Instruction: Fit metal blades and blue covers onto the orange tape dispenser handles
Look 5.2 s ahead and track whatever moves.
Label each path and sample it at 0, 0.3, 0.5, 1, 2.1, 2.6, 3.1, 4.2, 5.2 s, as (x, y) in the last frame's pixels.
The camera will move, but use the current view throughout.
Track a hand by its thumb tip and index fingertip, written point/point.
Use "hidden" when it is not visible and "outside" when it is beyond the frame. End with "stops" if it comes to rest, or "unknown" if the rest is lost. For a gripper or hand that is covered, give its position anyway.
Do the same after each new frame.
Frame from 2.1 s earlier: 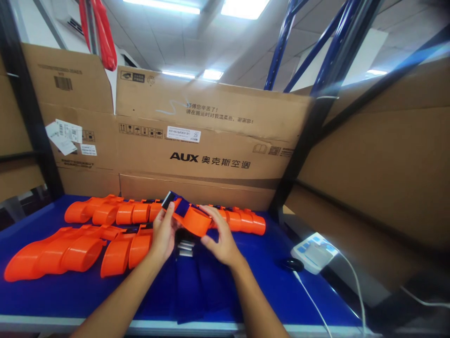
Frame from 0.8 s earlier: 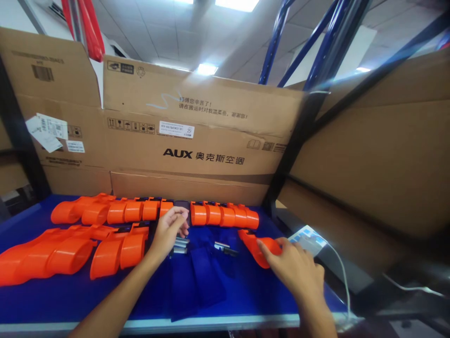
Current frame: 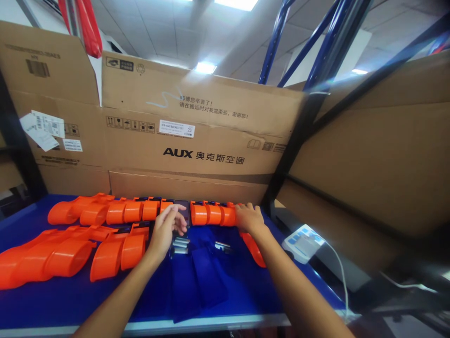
orange tape dispenser handle: (239, 211) (238, 211) (238, 207) (231, 195) (172, 226) (173, 226) (173, 226) (176, 229) (180, 241)
left hand: (177, 206)/(184, 207) (171, 203)/(181, 206) (171, 204)/(176, 206) (178, 207)/(178, 206) (170, 204)/(176, 211) unknown
right hand: (242, 221)/(236, 210) (241, 217)/(238, 208) (243, 212)/(240, 204) (236, 210)/(232, 191) (188, 242)/(188, 240) (188, 235)/(188, 234) (191, 233)/(186, 230) (188, 239)/(181, 240) (208, 207)/(208, 201)

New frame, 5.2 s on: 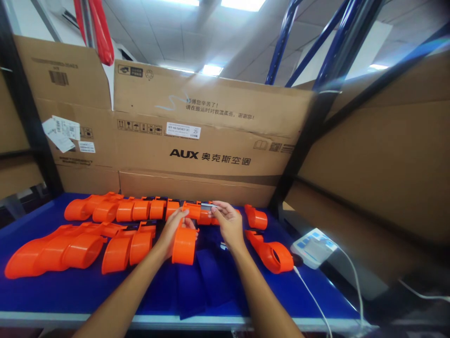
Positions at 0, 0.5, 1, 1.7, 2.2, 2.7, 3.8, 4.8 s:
orange tape dispenser handle: (186, 238) (186, 239) (193, 244) (192, 240) (190, 240) (170, 229) hidden (191, 245)
small metal blade: (206, 206) (208, 206) (203, 206) (194, 201) (193, 201) (177, 196) hidden hidden
small black plastic piece: hidden hidden hidden hidden hidden (190, 223) (199, 223) (198, 209)
left hand: (189, 210)/(190, 215) (191, 210)/(191, 217) (195, 213)/(198, 211) (192, 210)/(194, 210) (191, 209)/(193, 209) (172, 198)/(175, 211) unknown
right hand: (213, 207)/(214, 201) (213, 207)/(214, 202) (210, 210)/(210, 202) (214, 211)/(206, 197) (211, 212)/(202, 201) (198, 225)/(193, 219) (199, 225)/(197, 221) (206, 215)/(202, 203)

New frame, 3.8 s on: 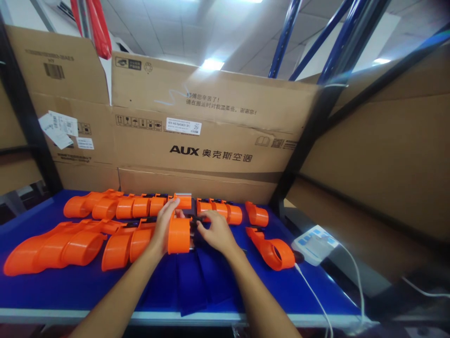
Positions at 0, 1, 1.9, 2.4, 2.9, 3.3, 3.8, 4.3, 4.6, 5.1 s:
orange tape dispenser handle: hidden (191, 242) (186, 240) (189, 240) (190, 242) (191, 243) (191, 243) (191, 243) (189, 244) (191, 252)
small black plastic piece: (200, 220) (198, 206) (193, 204) (192, 203) (192, 205) (193, 206) (194, 206) (193, 206) (193, 206) hidden
blue plastic cover: hidden hidden hidden (214, 224) (208, 209) (205, 213) (205, 214) (203, 215) (204, 213) (207, 221)
right hand: (200, 222)/(197, 218) (206, 212)/(203, 201) (214, 243)/(216, 240) (209, 226)/(214, 230) (211, 211)/(208, 208) (207, 216)/(208, 217) (206, 216)/(207, 221) (204, 218)/(206, 223) (210, 213)/(211, 214) (211, 212)/(204, 205)

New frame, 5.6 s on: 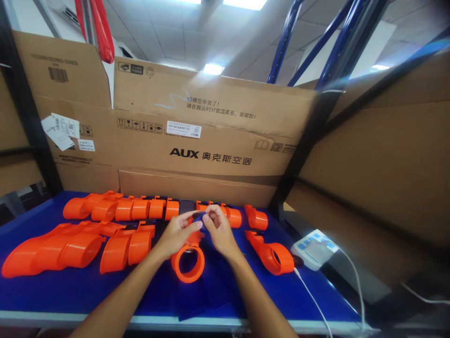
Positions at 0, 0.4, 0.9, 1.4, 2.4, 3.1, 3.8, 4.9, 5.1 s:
orange tape dispenser handle: (188, 253) (186, 244) (188, 250) (190, 251) (190, 248) (203, 236) (203, 232) (188, 218) (188, 218)
blue plastic cover: (199, 220) (189, 207) (194, 212) (194, 212) (190, 208) (192, 209) (194, 212) (203, 223) (203, 224)
left hand: (203, 222)/(204, 210) (187, 207)/(195, 208) (193, 213)/(197, 209) (193, 213)/(198, 210) (186, 205)/(198, 205) (191, 212)/(188, 202) (191, 215)/(185, 199) (193, 217)/(184, 203) (193, 217)/(184, 203)
right hand: (205, 214)/(205, 211) (205, 242)/(205, 241) (204, 255)/(201, 242) (203, 246)/(201, 239) (215, 209)/(204, 199) (210, 215)/(206, 205) (206, 217)/(203, 207) (196, 231)/(201, 209) (196, 232)/(201, 208)

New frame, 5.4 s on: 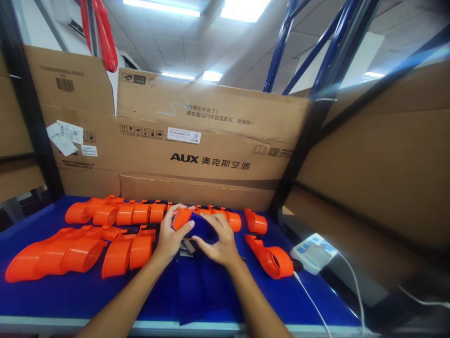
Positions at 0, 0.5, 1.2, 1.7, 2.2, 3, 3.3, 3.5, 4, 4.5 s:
orange tape dispenser handle: (188, 222) (188, 222) (182, 217) (200, 234) (202, 215) (249, 207) (246, 211) (244, 215) (241, 221) (241, 221)
small black plastic piece: hidden hidden hidden (177, 209) (177, 197) hidden hidden hidden hidden hidden
blue plastic cover: (202, 227) (202, 227) (198, 223) (193, 212) (188, 202) hidden hidden hidden hidden hidden
left hand: (193, 221)/(184, 208) (192, 221)/(184, 208) (184, 212)/(179, 203) (182, 211)/(181, 210) (169, 202)/(177, 206) (174, 208)/(178, 209) stops
right hand: (196, 236)/(201, 212) (196, 237)/(201, 213) (199, 232)/(205, 207) (212, 217)/(196, 220) (206, 225)/(210, 212) (248, 205)/(258, 207) (240, 209)/(254, 211) (238, 210)/(252, 211) (256, 211)/(262, 207) (253, 216)/(257, 212)

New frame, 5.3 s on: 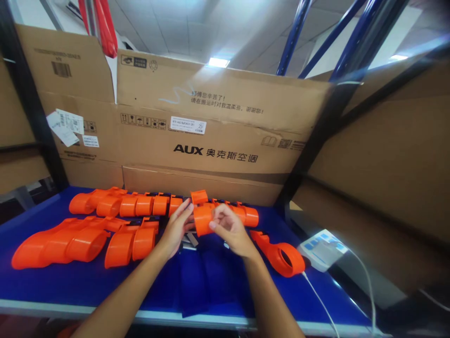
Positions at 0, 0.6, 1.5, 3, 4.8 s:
orange tape dispenser handle: (203, 215) (176, 225) (185, 240) (192, 246) (180, 231)
small metal blade: hidden hidden (216, 209) (210, 206) (188, 196)
left hand: (192, 205)/(191, 198) (181, 204)/(177, 193) (190, 206)/(186, 196) (196, 210)/(193, 198) (183, 200)/(181, 196)
right hand: (212, 222)/(218, 219) (195, 236)/(197, 236) (216, 212)/(217, 216) (215, 208)/(212, 208) unknown

